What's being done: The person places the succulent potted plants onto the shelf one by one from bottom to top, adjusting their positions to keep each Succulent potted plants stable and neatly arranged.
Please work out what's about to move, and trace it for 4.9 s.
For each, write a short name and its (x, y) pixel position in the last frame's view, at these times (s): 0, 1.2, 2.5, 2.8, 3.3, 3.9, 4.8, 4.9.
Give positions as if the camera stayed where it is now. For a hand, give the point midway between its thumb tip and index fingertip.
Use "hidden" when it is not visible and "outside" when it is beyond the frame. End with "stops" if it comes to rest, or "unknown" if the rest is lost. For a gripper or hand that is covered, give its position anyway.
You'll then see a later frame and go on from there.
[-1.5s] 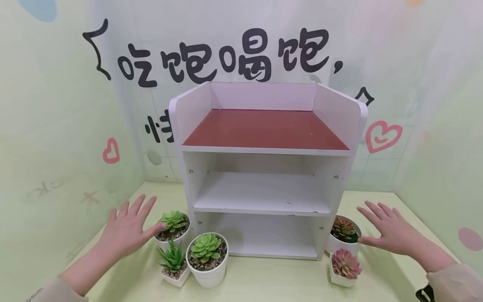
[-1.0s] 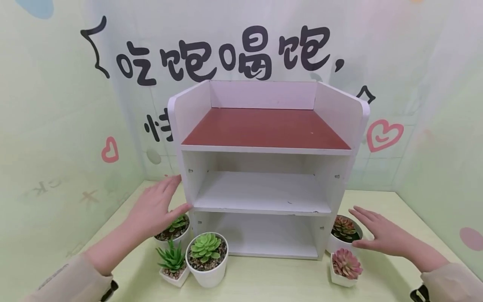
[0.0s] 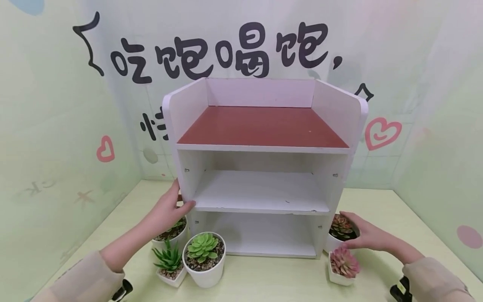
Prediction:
red-brown succulent in round white pot: (341, 232) (345, 231) (306, 262) (278, 250) (262, 237) (241, 226) (227, 225) (226, 225)
right hand: (334, 226) (337, 226) (300, 255) (271, 245) (254, 231) (231, 217) (222, 218) (220, 218)

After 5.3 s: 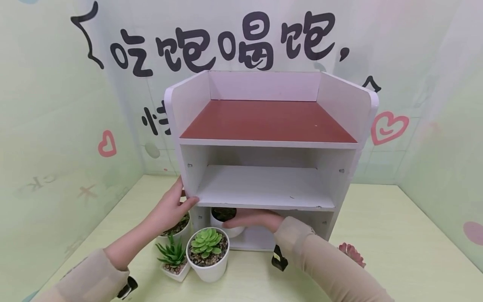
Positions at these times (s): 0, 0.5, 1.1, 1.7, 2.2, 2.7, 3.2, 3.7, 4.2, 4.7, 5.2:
right hand: (219, 212) (218, 213) (213, 212) (222, 211) (222, 232) (211, 246) (205, 248) (203, 253) stops

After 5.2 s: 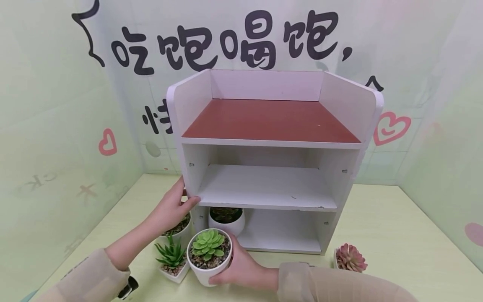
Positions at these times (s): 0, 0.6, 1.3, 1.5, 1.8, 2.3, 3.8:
green rosette succulent in round white pot: (210, 256) (236, 247) (272, 229) (278, 226) (285, 223) (289, 222) (295, 223)
right hand: (206, 255) (232, 247) (267, 228) (274, 222) (280, 216) (284, 215) (292, 225)

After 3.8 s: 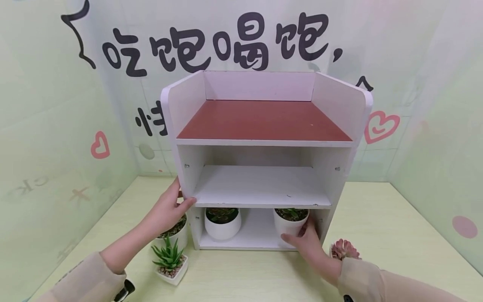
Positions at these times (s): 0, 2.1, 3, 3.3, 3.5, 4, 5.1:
pink succulent in square white pot: (343, 252) hidden (345, 257) (345, 258) (345, 257) (331, 242) (269, 189)

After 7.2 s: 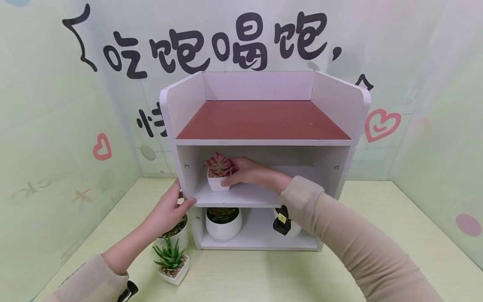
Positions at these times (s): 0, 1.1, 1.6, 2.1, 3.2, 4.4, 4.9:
left hand: (187, 184) (187, 184) (188, 185) (187, 184) (182, 184) (161, 264) (168, 269)
right hand: (214, 176) (225, 170) (264, 190) (346, 164) (331, 162) stops

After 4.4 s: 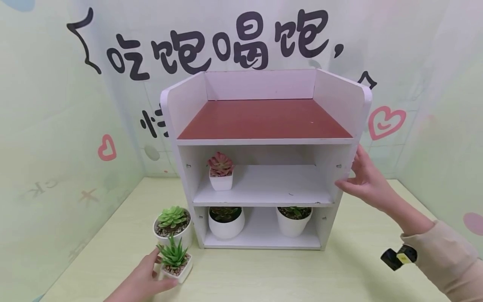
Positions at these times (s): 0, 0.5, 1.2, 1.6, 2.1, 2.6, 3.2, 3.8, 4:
spiky green succulent in square white pot: (176, 263) (176, 262) (176, 261) (176, 261) (176, 263) (191, 258) (233, 223) (266, 187) (270, 183)
left hand: (165, 262) (171, 267) (172, 265) (171, 264) (171, 266) (186, 265) (222, 231) (255, 192) (260, 187)

